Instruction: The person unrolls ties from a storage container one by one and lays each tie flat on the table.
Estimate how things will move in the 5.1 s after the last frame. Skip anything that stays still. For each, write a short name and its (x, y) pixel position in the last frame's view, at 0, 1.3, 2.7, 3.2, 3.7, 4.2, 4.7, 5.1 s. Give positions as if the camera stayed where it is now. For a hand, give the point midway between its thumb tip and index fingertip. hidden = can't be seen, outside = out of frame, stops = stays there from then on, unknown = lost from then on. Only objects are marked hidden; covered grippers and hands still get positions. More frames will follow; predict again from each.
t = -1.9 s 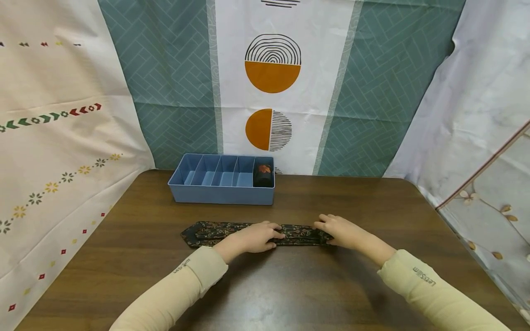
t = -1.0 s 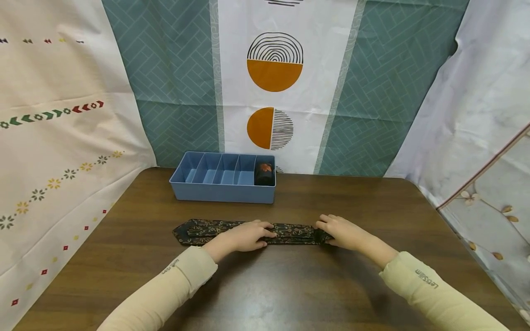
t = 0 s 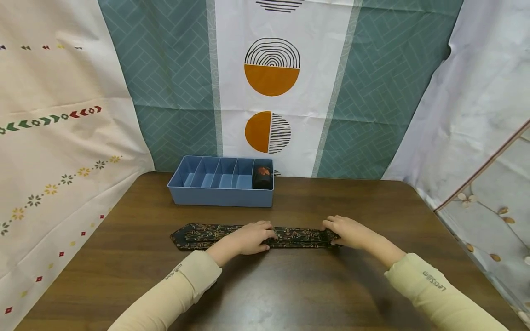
dark floral patterned tie: (280, 237) (259, 231) (256, 229) (247, 229) (247, 230) (247, 230) (254, 231) (256, 232)
left hand: (272, 244) (297, 247) (287, 246) (282, 246) (282, 246) (286, 245) (302, 246) (312, 245)
right hand: (325, 239) (329, 240) (336, 239) (336, 239) (338, 243) stops

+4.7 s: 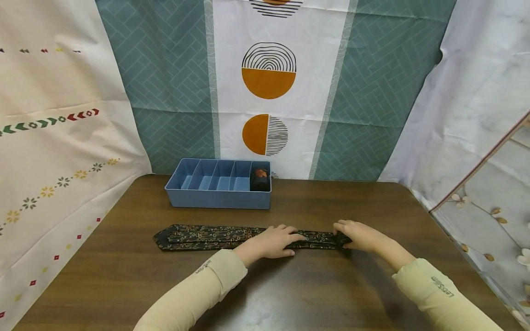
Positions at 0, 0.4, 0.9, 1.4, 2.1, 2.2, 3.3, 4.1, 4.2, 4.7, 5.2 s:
dark floral patterned tie: (252, 233) (254, 234) (256, 236) (257, 236) (258, 237) (258, 236) (261, 236) (264, 235) (265, 235) (267, 235) (270, 237)
left hand: (299, 247) (309, 246) (316, 251) (316, 251) (316, 252) (316, 252) (316, 251) (316, 251) (317, 252) (316, 252) (329, 249)
right hand: (337, 244) (338, 242) (342, 243) (343, 244) (349, 246) (350, 246) (358, 246) (366, 248) (368, 248) (376, 248) (374, 245)

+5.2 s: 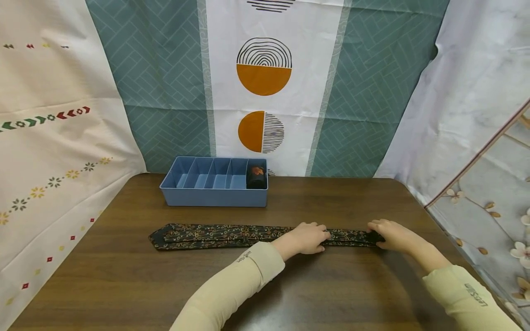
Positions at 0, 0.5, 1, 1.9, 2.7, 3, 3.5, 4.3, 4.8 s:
dark floral patterned tie: (267, 234) (268, 236) (269, 236) (272, 236) (276, 235) (278, 236) (282, 235) (287, 236) (288, 237)
left hand: (326, 246) (351, 250) (352, 251) unknown
right hand: (370, 241) (372, 240) (375, 239) (387, 239) (395, 239) (398, 239) stops

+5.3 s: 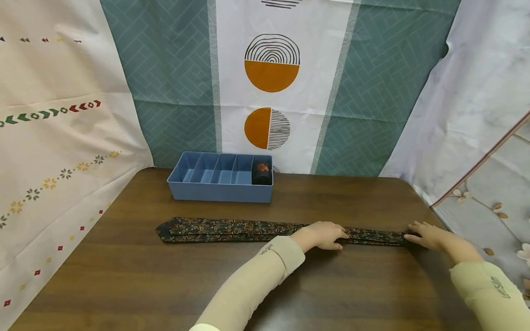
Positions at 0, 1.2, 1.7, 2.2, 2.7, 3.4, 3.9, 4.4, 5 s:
left hand: (346, 245) (302, 223) (277, 219) (256, 209) (232, 192) (223, 169) (228, 167) (231, 170) (231, 172)
right hand: (404, 233) (366, 219) (338, 214) (314, 211) (294, 206) (276, 203) (272, 195) (265, 183) (257, 175)

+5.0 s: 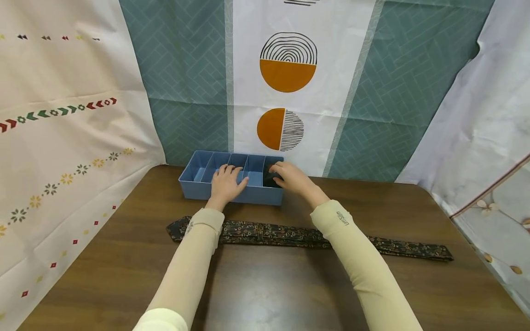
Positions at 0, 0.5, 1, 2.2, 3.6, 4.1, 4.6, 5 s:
right hand: (269, 177) (264, 175) (264, 178) (266, 178) (269, 174) (270, 173) (273, 171) (278, 172)

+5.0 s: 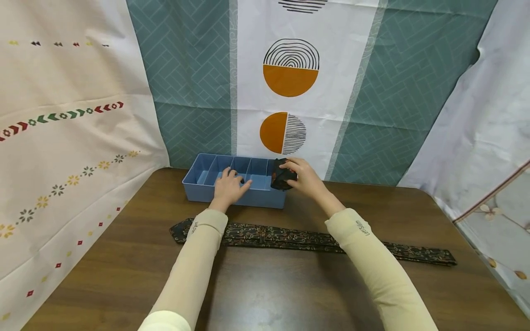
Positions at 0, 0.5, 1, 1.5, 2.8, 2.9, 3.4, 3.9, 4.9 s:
rolled dark tie with orange motif: (283, 175) (290, 178) (294, 184) (300, 192) (309, 226) (308, 231) (304, 252) (302, 260) (302, 267)
left hand: (244, 180) (244, 180) (246, 180) (243, 181) (265, 213) (265, 216) (269, 227) (278, 241) (290, 262)
right hand: (281, 174) (288, 178) (293, 183) (299, 192) (310, 228) (309, 233) (304, 251) (301, 261) (303, 266)

